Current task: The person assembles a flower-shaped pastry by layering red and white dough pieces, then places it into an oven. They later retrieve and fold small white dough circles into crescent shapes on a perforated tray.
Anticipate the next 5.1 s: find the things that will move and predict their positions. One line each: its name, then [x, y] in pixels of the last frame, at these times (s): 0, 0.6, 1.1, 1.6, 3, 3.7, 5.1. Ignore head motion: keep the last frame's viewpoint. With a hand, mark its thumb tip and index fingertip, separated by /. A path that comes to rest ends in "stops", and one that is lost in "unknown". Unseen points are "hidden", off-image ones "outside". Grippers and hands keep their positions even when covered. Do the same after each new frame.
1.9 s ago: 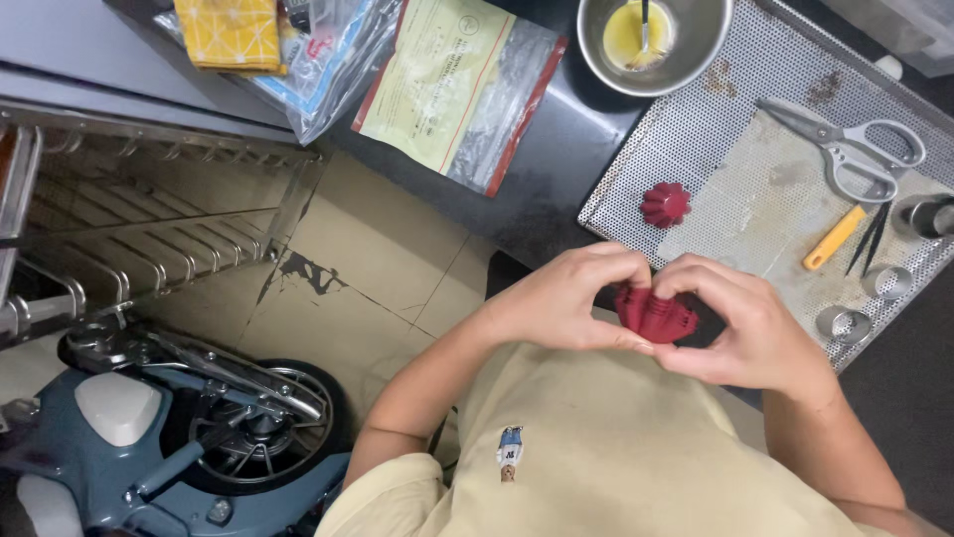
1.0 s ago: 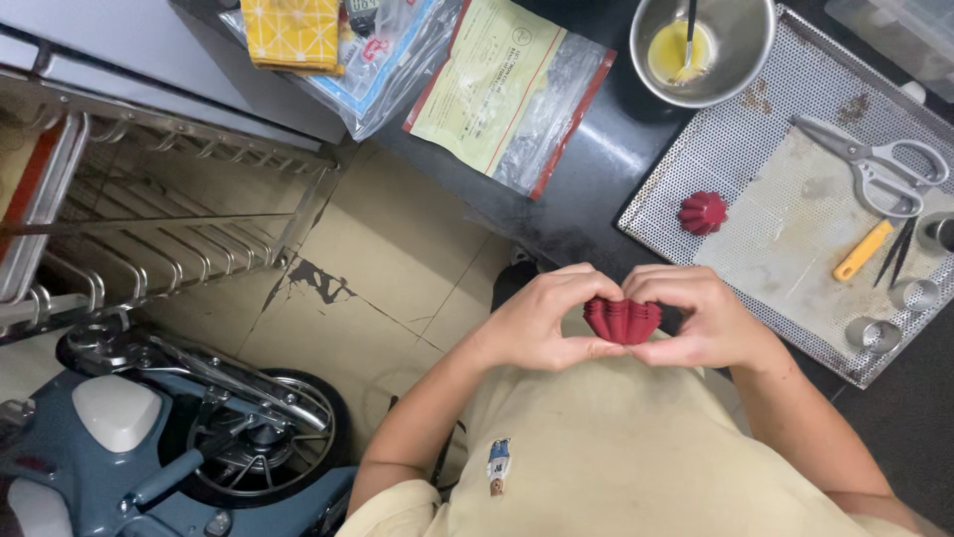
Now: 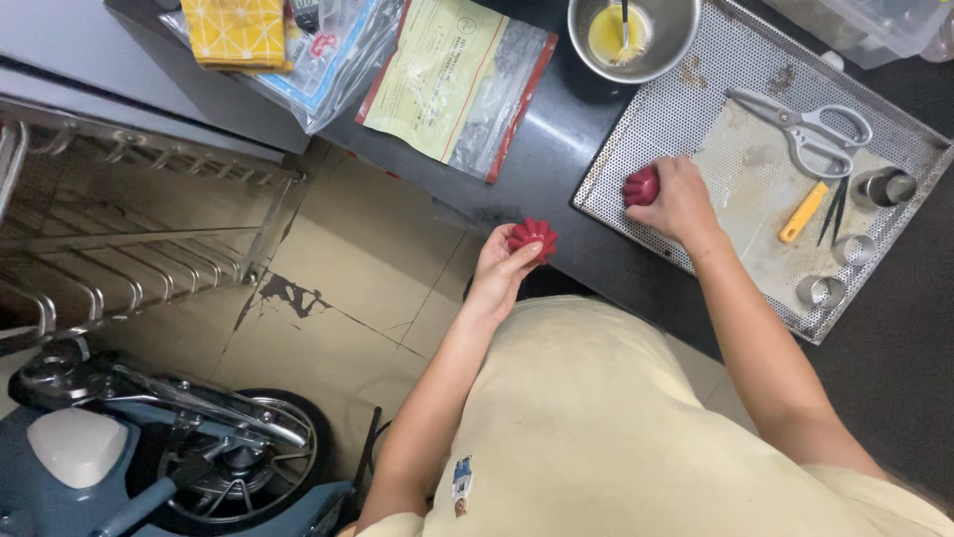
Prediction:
red fluted pastry mold: [532, 239] [599, 258] [598, 313] [351, 292] outside outside outside
red fluted pastry mold: [642, 186] [714, 245] [720, 273] [389, 326] outside outside outside
yellow patterned oven mitt: [236, 30] [236, 30] [236, 30] [236, 30] outside outside outside
left hand: [536, 243]/[527, 228] [599, 249]/[604, 238] [627, 311]/[597, 296] [336, 330]/[340, 281] outside outside outside
right hand: [632, 209]/[650, 168] [730, 227]/[696, 211] [694, 279]/[673, 250] [422, 380]/[348, 290] outside outside outside

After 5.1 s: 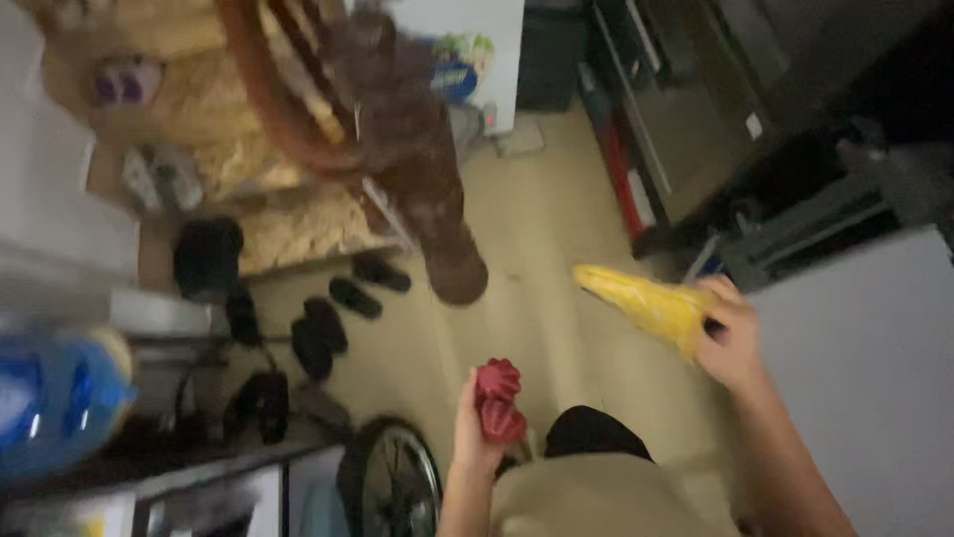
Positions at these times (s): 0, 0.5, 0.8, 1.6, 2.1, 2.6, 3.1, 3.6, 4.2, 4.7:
red fluted pastry mold: [498, 379] [529, 61] outside outside outside outside outside outside outside outside
red fluted pastry mold: [502, 421] [531, 121] outside outside outside outside outside outside [402, 5] outside
yellow patterned oven mitt: [650, 306] [646, 219] [632, 120] outside outside outside outside outside outside outside
left hand: [469, 374]/[497, 372] [504, 94]/[522, 87] outside outside outside outside outside outside outside outside
right hand: [684, 313]/[681, 301] [641, 170]/[643, 175] [651, 69]/[653, 72] outside outside outside outside outside outside outside

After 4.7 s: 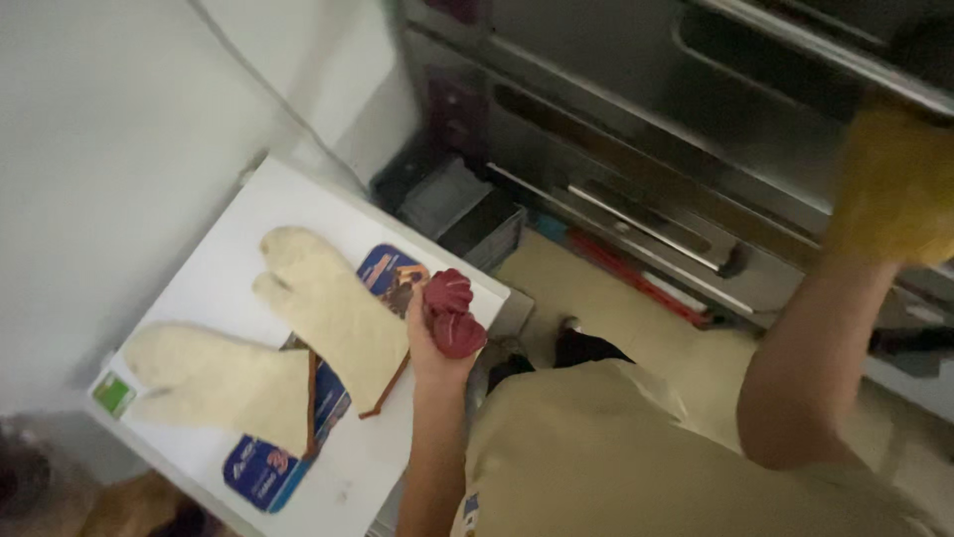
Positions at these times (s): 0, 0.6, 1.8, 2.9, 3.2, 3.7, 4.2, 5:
red fluted pastry mold: [447, 292] [570, 267] [751, 142] outside outside stops
red fluted pastry mold: [458, 334] [553, 320] [633, 313] [617, 293] [674, 271] [791, 227] hidden hidden
yellow patterned oven mitt: [897, 186] [729, 340] [823, 196] [837, 145] [746, 274] [863, 259] outside hidden
steel oven door with window: [820, 82] [733, 203] stops
left hand: [413, 289]/[439, 280] [524, 252]/[563, 253] [631, 242]/[659, 240] [578, 243]/[601, 242] [592, 235]/[623, 224] [727, 214]/[745, 196] [767, 268]/[789, 254] [732, 272]/[748, 272]
right hand: [851, 90]/[899, 62] [700, 272]/[735, 256] [760, 152]/[760, 127] [795, 134]/[798, 96] [719, 283]/[676, 246] [821, 225]/[789, 190] outside unknown

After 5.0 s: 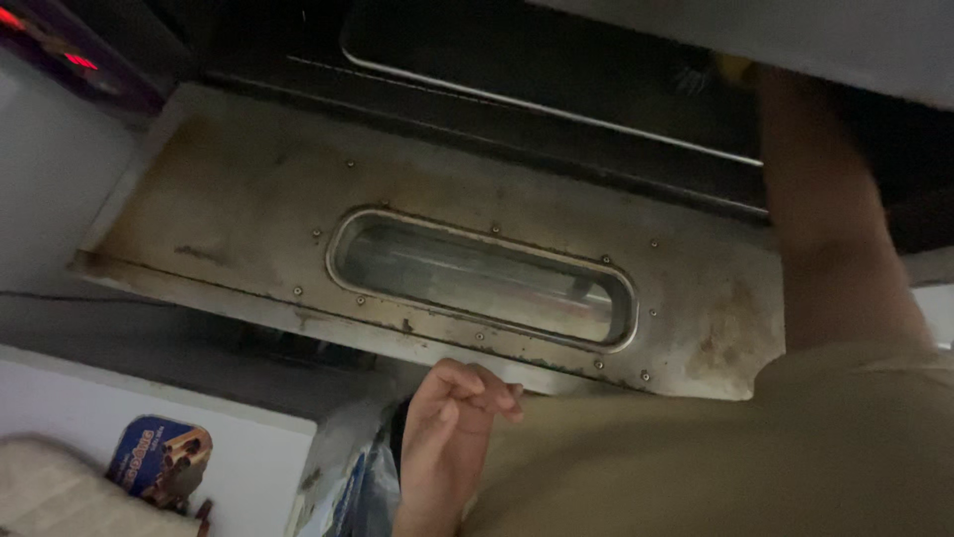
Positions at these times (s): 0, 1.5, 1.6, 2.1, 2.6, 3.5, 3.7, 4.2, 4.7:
red fluted pastry mold: [690, 76] [638, 96] [635, 98] [620, 105] [630, 111] [651, 125] hidden hidden hidden
yellow patterned oven mitt: hidden [732, 112] [733, 114] [709, 129] [716, 138] [731, 229] [725, 159] [712, 150] [699, 151]
left hand: [449, 403]/[478, 388] [394, 427]/[424, 412] [393, 428]/[423, 413] [395, 420]/[424, 408] [399, 416]/[427, 404] [685, 351]/[704, 333] [712, 483]/[726, 445] [683, 499]/[686, 474] [691, 501]/[693, 479]

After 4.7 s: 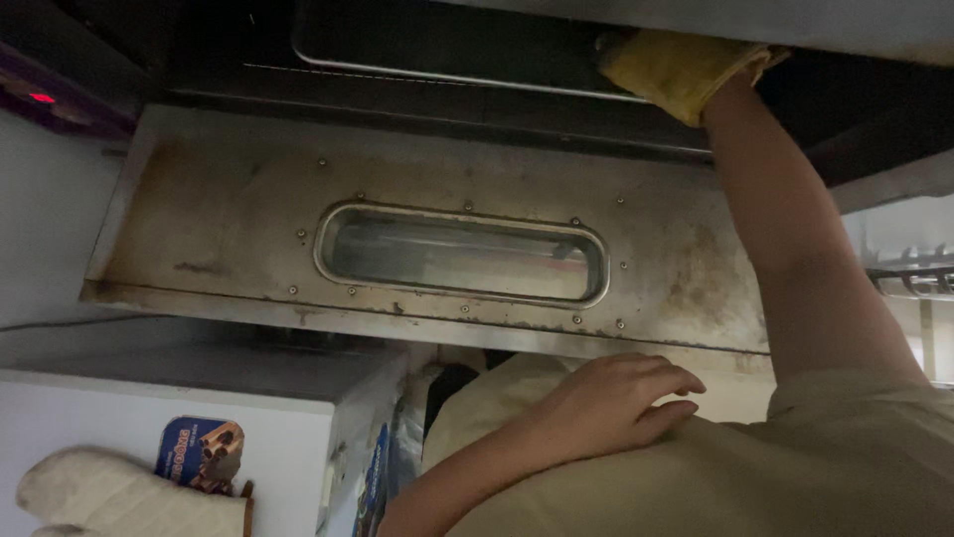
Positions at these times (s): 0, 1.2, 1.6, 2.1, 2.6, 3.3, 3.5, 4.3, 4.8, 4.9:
yellow patterned oven mitt: [678, 70] [680, 75] [680, 77] [672, 75] [689, 74] [701, 78] [698, 77] [701, 65] [699, 41] [673, 35]
left hand: [691, 413]/[692, 394] [686, 409]/[686, 390] [689, 408]/[690, 387] [683, 403]/[684, 383] [676, 400]/[677, 379] [670, 393]/[672, 373] [671, 394]/[673, 375] [684, 398]/[686, 386] [673, 401]/[672, 386] [669, 396]/[668, 378]
right hand: [601, 47]/[643, 18] [599, 59]/[620, 9] [605, 60]/[621, 16] [595, 52]/[622, 10] [611, 47]/[649, 20] [614, 53]/[633, 30] [615, 51]/[634, 24] [648, 84]/[667, 59] [643, 57]/[661, 30] [634, 54]/[651, 28]

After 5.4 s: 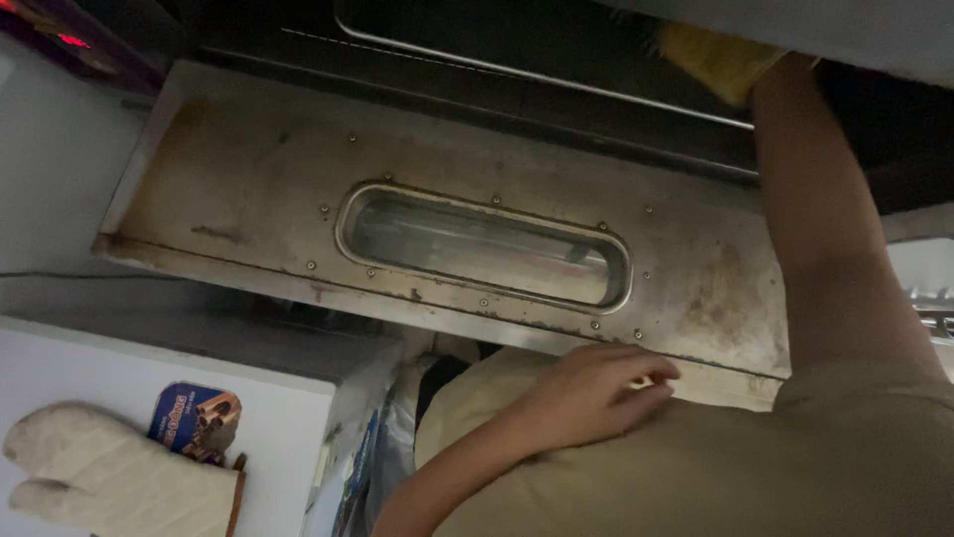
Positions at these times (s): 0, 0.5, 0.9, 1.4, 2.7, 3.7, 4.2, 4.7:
yellow patterned oven mitt: [718, 60] [742, 77] [742, 79] [714, 88] hidden hidden hidden hidden
steel oven door with window: [483, 248] [483, 248] [483, 248] [489, 251] [623, 139] outside hidden hidden
left hand: [658, 400]/[663, 381] [444, 414]/[456, 414] [411, 344]/[435, 329] [421, 289]/[438, 276] [441, 139]/[449, 122] outside outside outside
right hand: [685, 56]/[704, 27] [688, 64]/[708, 30] [681, 76]/[702, 37] [663, 97]/[681, 56] unknown

